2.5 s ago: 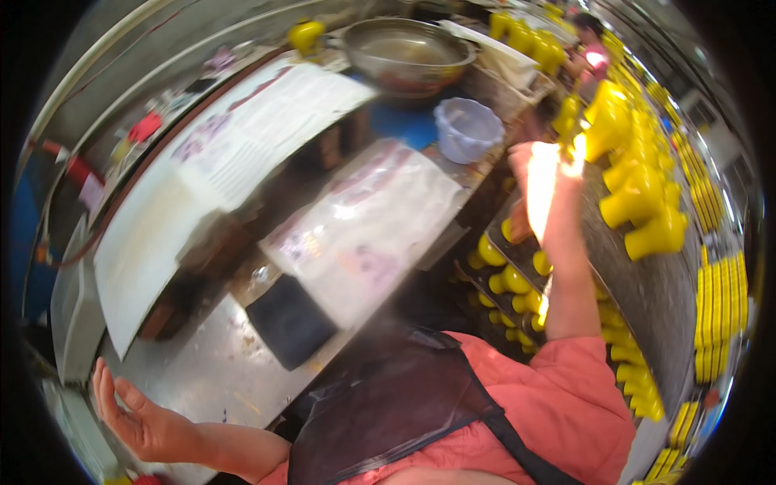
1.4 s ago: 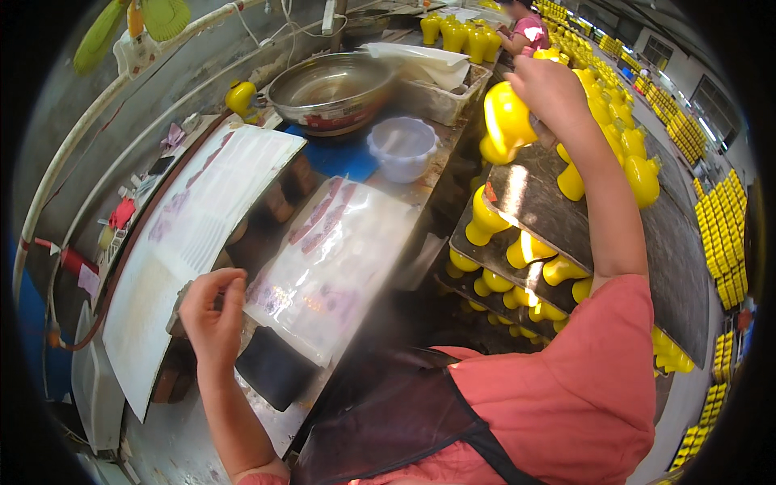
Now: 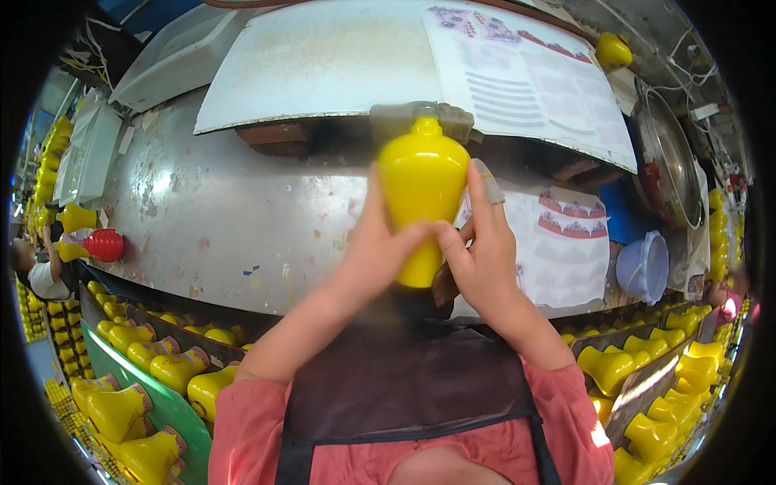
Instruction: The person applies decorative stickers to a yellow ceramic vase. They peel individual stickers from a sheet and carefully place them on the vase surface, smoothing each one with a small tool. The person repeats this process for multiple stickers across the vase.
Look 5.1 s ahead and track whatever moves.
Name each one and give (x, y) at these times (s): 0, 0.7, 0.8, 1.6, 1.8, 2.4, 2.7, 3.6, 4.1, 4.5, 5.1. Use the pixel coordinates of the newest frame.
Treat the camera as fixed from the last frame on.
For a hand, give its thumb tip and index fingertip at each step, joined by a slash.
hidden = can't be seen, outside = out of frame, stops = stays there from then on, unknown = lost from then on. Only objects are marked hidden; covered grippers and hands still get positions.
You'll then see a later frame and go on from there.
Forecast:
yellow ceramic vase: (422, 194) (423, 189) (422, 189) (413, 187) (405, 186) (399, 180) (400, 184) (408, 205) (407, 204) (402, 205) (396, 199)
small brown scraper: (446, 281) (443, 300) (445, 300) (467, 306) (541, 323) (526, 330) (555, 289) (535, 90) (545, 115) (509, 85) (559, 198)
purple floral sticker: (495, 28) (495, 28) (495, 28) (495, 28) (495, 28) (495, 28) (495, 28) (495, 28) (495, 28) (488, 28) (524, 93)
left hand: (422, 220)/(385, 161) (414, 213)/(370, 151) (420, 215)/(375, 151) (414, 214)/(396, 168) (410, 213)/(366, 163) (402, 214)/(387, 164) (399, 222)/(365, 168) (406, 243)/(383, 183) (404, 248)/(380, 186) (399, 246)/(373, 187) (402, 236)/(371, 181)
right hand: (436, 229)/(465, 171) (426, 244)/(455, 187) (427, 245)/(451, 190) (470, 257)/(470, 239) (554, 280)/(556, 275) (531, 292)/(539, 277) (568, 250)/(573, 235) (525, 49)/(524, 37) (530, 67)/(524, 55) (507, 49)/(500, 44) (552, 134)/(537, 127)

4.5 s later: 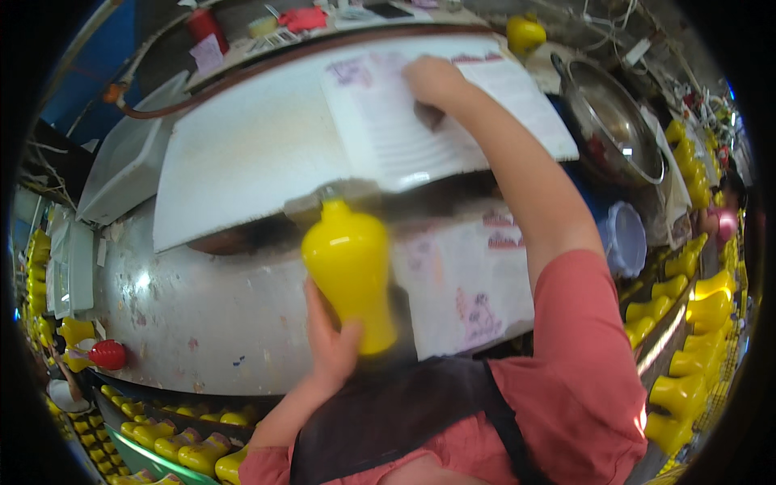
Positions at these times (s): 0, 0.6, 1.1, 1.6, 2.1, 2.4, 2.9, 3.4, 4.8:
small brown scraper: (428, 115) (500, 218) (485, 231) (480, 219) (477, 217) (475, 216) (472, 214) (398, 120) hidden
purple floral sticker: (390, 65) (433, 127) (431, 143) (430, 149) (430, 307) (432, 310) (436, 319) stops
purple floral sticker: (348, 73) (348, 73) (348, 73) (348, 73) (348, 73) (348, 73) (348, 73) (354, 69) (455, 241)
right hand: (415, 79)/(408, 76) (475, 158)/(459, 154) (461, 180)/(446, 156) (454, 170)/(452, 165) (444, 339)/(433, 328) (441, 350)/(435, 339) (446, 158)/(437, 135) (383, 88)/(383, 90) (485, 275)/(473, 251)

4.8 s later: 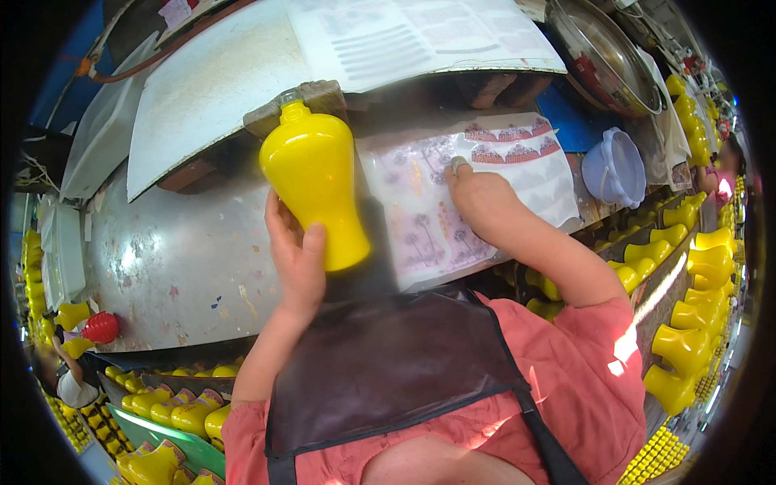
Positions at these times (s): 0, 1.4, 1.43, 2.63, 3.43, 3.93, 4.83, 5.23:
small brown scraper: hidden (437, 34) (431, 30) (485, 133) (492, 331) (467, 316) (441, 252) (416, 270)
red patterned border sticker: outside outside outside (445, 33) (410, 220) (347, 288) (353, 237) (352, 247)
left hand: (317, 221)/(281, 183) (335, 229)/(296, 178) (335, 230)/(297, 179) (348, 248)/(287, 199) (377, 243)/(402, 215) (293, 276)/(303, 248) (311, 249)/(288, 222) (309, 243)/(287, 203)
right hand: (471, 195)/(458, 170) outside outside (456, 73)/(453, 68) (445, 273)/(421, 215) (398, 295)/(394, 283) (399, 209)/(403, 192) (378, 216)/(377, 167)

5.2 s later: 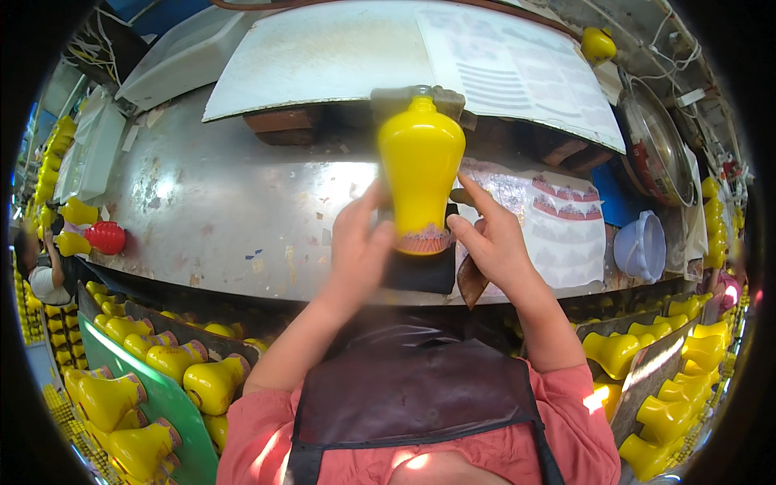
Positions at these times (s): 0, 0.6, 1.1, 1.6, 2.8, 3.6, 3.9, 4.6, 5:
small brown scraper: (472, 280) (466, 288) (472, 287) (460, 286) (460, 287) (476, 216) (434, 226) (459, 321) (443, 327)
left hand: (383, 226)/(373, 182) (411, 241)/(384, 185) (401, 232)/(383, 183) (407, 230)/(384, 180) (409, 233)/(385, 184) (415, 243)/(385, 182) (413, 241)/(387, 177) (411, 272)/(390, 224) (414, 270)/(389, 220)
right hand: (456, 221)/(463, 180) (438, 243)/(460, 179) (441, 230)/(459, 174) (438, 234)/(457, 177) (433, 242)/(456, 181) (481, 209)/(482, 190) (449, 224)/(447, 202) (458, 264)/(450, 230) (437, 277)/(456, 220)

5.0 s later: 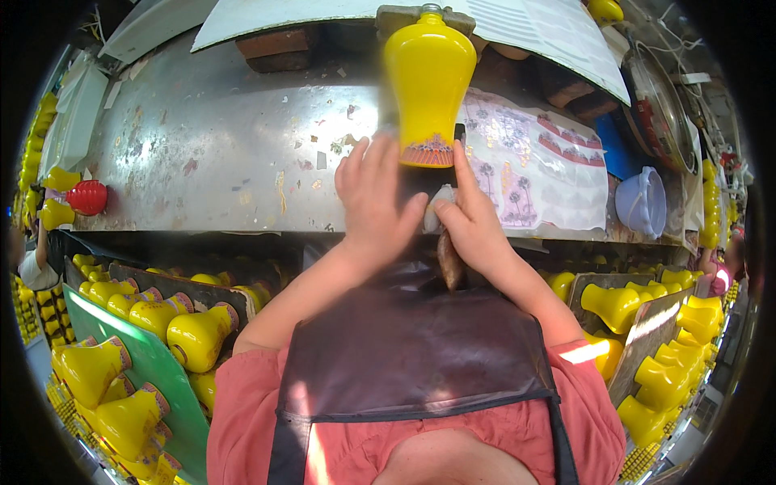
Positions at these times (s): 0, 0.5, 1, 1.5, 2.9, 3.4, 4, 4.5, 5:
small brown scraper: (450, 258) (443, 260) (460, 142) (446, 213) (470, 198) (483, 200) (474, 208) (482, 205) (475, 208)
left hand: (418, 195)/(392, 139) (416, 197)/(401, 141) (419, 199)/(401, 143) (419, 193)/(399, 136) (435, 154)/(438, 98) (426, 164)/(403, 88) (430, 156)/(394, 94) (421, 163)/(405, 96) (409, 141)/(389, 88)
right hand: (443, 202)/(462, 144) (436, 203)/(458, 146) (473, 145)/(473, 121) (431, 172)/(465, 101) (445, 148)/(468, 86) (457, 143)/(457, 127) (440, 150)/(445, 134) (442, 145)/(439, 134) (446, 149)/(442, 116)

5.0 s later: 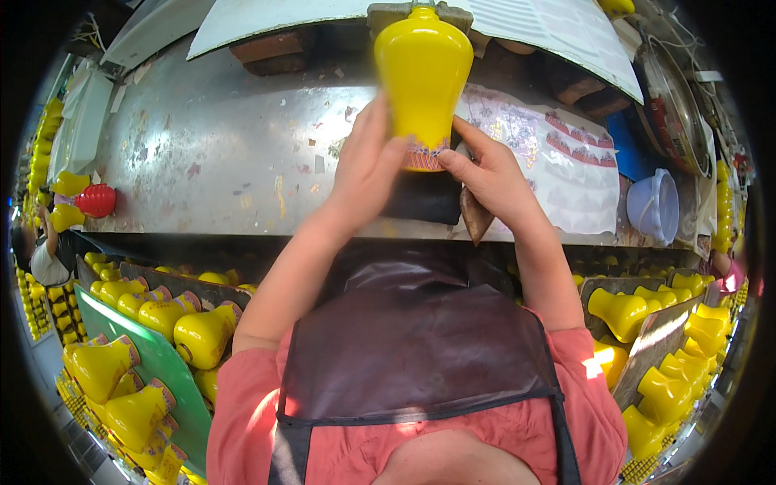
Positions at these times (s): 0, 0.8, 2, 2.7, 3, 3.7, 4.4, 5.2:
small brown scraper: (475, 213) (470, 214) (469, 212) (443, 154) (408, 148) (455, 166) (453, 180) (467, 189)
left hand: (405, 145)/(384, 90) (407, 135)/(381, 85) (417, 159)/(386, 97) (428, 163)/(388, 98) (431, 169)/(391, 101) (422, 168)/(390, 96) (419, 162)/(385, 86) (420, 165)/(408, 92)
right hand: (444, 152)/(442, 117) (435, 153)/(439, 114) (439, 151)/(439, 116) (458, 146)/(451, 118) (431, 157)/(417, 133) (463, 163)/(467, 135) (456, 162)/(464, 139) (468, 166)/(479, 147)

